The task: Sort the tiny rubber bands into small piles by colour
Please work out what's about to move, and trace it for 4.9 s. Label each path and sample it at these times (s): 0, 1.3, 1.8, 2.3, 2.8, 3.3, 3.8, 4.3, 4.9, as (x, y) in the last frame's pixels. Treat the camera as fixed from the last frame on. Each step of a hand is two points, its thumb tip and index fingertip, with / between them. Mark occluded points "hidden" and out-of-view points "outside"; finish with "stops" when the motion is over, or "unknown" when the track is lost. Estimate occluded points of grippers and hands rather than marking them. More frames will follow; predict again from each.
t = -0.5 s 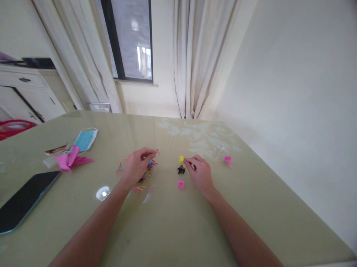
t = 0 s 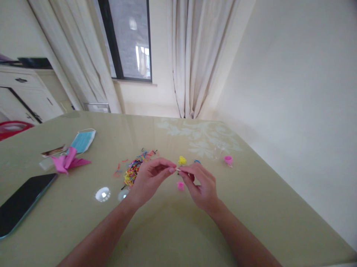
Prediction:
pink rubber band: (177, 170) (180, 184) hidden hidden hidden hidden hidden hidden hidden
red rubber band: hidden hidden (168, 161) (178, 170) (178, 171) (181, 172) (199, 171) (197, 170) hidden
left hand: (177, 168)/(174, 169) (152, 164)/(152, 166) (168, 162)/(167, 160) (176, 172)/(176, 166) (176, 171)/(176, 171) (177, 172)/(178, 170) (153, 164)/(153, 164) (153, 157)/(154, 158) (159, 155)/(157, 155)
right hand: (182, 173)/(178, 171) (179, 187)/(181, 187) (179, 172)/(180, 175) (179, 172)/(179, 173) (181, 170)/(181, 176) (185, 168)/(183, 176) (200, 168)/(199, 171) (198, 169)/(199, 171) (190, 166)/(189, 169)

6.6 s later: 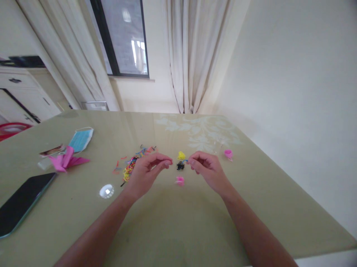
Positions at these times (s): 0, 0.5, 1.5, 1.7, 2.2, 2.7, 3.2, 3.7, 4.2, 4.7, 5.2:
blue rubber band: (187, 162) (196, 156) hidden hidden hidden hidden hidden hidden hidden hidden hidden
red rubber band: hidden hidden hidden hidden hidden hidden hidden (176, 166) (178, 167) (178, 168) (188, 161)
left hand: (169, 161)/(171, 162) (155, 170)/(166, 160) (175, 165)/(174, 162) (176, 168)/(174, 164) (177, 167)/(175, 166) (150, 157)/(153, 156) (159, 154)/(161, 155) (176, 165)/(174, 163) (177, 168)/(176, 167) (175, 166)/(173, 169) (170, 160)/(170, 160)
right hand: (188, 159)/(188, 165) (198, 156)/(196, 157) (179, 170)/(178, 166) (180, 169)/(178, 168) (181, 165)/(179, 170) (183, 163)/(182, 164) (182, 162)/(181, 163) (178, 169)/(178, 165) (181, 168)/(180, 169) (181, 168)/(181, 175) (189, 159)/(189, 165)

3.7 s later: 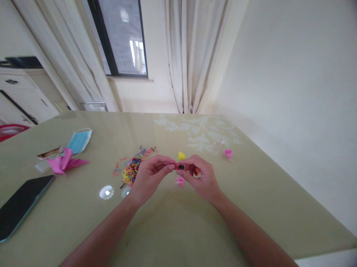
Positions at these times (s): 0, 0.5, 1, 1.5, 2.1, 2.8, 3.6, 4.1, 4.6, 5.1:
red rubber band: (176, 167) (178, 168) (178, 169) (188, 161) (199, 166) hidden hidden hidden hidden hidden
blue rubber band: hidden hidden hidden hidden hidden hidden hidden (169, 161) (181, 169) (181, 169)
left hand: (176, 166)/(174, 164) (177, 169)/(176, 168) (176, 167)/(174, 170) (170, 161)/(170, 161) (149, 162)/(151, 161) (151, 159)/(152, 160) (151, 157)/(154, 158) (167, 161)/(168, 160) (177, 170)/(179, 168) (176, 169)/(179, 169)
right hand: (178, 170)/(178, 166) (181, 168)/(180, 170) (182, 169)/(181, 176) (190, 160)/(189, 166) (200, 166)/(200, 167) (199, 162)/(196, 165) (200, 165)/(196, 168) (195, 162)/(192, 164) (185, 170)/(183, 171) (186, 169)/(186, 173)

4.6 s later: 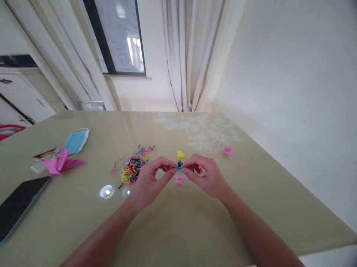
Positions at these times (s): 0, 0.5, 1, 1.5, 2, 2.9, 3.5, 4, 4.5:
blue rubber band: (180, 168) (180, 168) (189, 156) (196, 155) hidden hidden hidden hidden hidden
red rubber band: hidden hidden hidden hidden hidden (175, 167) (182, 166) (179, 167) (197, 162)
left hand: (176, 169)/(177, 167) (175, 168)/(178, 168) (161, 157)/(162, 155) (152, 158)/(154, 154) (150, 147)/(153, 146) (174, 163)/(172, 161) (181, 171)/(179, 167) (174, 165)/(175, 166) (150, 161)/(152, 159)
right hand: (184, 169)/(182, 170) (184, 168)/(185, 172) (193, 156)/(193, 162) (199, 155)/(197, 156) (199, 153)/(195, 152) (180, 170)/(177, 171) (184, 167)/(181, 168) (183, 167)/(183, 169) (197, 161)/(199, 166)

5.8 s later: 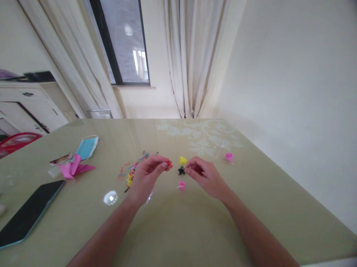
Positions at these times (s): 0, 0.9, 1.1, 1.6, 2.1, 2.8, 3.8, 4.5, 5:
red rubber band: (169, 165) (180, 172) (185, 170) (201, 172) hidden hidden hidden hidden hidden
black rubber band: hidden hidden hidden hidden hidden (178, 173) (183, 167) hidden hidden
pink rubber band: hidden hidden hidden hidden hidden hidden hidden (173, 165) (179, 170)
left hand: (168, 162)/(167, 162) (175, 167)/(177, 171) (164, 163)/(166, 161) (157, 165)/(158, 166) (155, 162)/(158, 162) (176, 172)/(175, 170) (159, 166)/(161, 165) (170, 165)/(172, 167) (176, 171)/(178, 171)
right hand: (185, 169)/(188, 172) (186, 171)/(184, 177) (189, 168)/(186, 173) (202, 169)/(201, 171) (201, 166)/(198, 166) (181, 177)/(180, 175) (187, 166)/(185, 167) (183, 166)/(182, 165) (182, 170)/(179, 173)

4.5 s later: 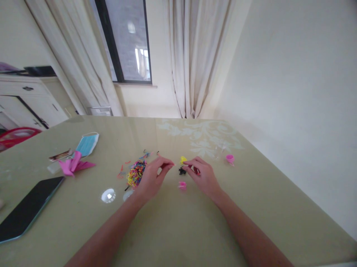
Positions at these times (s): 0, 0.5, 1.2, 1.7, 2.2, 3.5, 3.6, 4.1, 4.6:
pink rubber band: (173, 164) (180, 169) (184, 175) (182, 183) hidden hidden hidden hidden hidden
blue rubber band: hidden hidden hidden hidden (158, 161) (182, 174) (182, 175) (200, 159) hidden
left hand: (171, 164)/(173, 166) (177, 170)/(179, 170) (155, 166)/(156, 166) (154, 164)/(154, 165) (155, 162)/(155, 164) (178, 172)/(178, 176) (178, 172)/(178, 176) (163, 170)/(167, 164) (162, 166)/(167, 167)
right hand: (184, 166)/(182, 165) (184, 170)/(180, 173) (186, 174)/(183, 177) (182, 183)/(181, 184) (185, 180)/(182, 180) (188, 173)/(184, 183) (186, 175)/(183, 184) (203, 160)/(201, 163) (203, 160)/(199, 162)

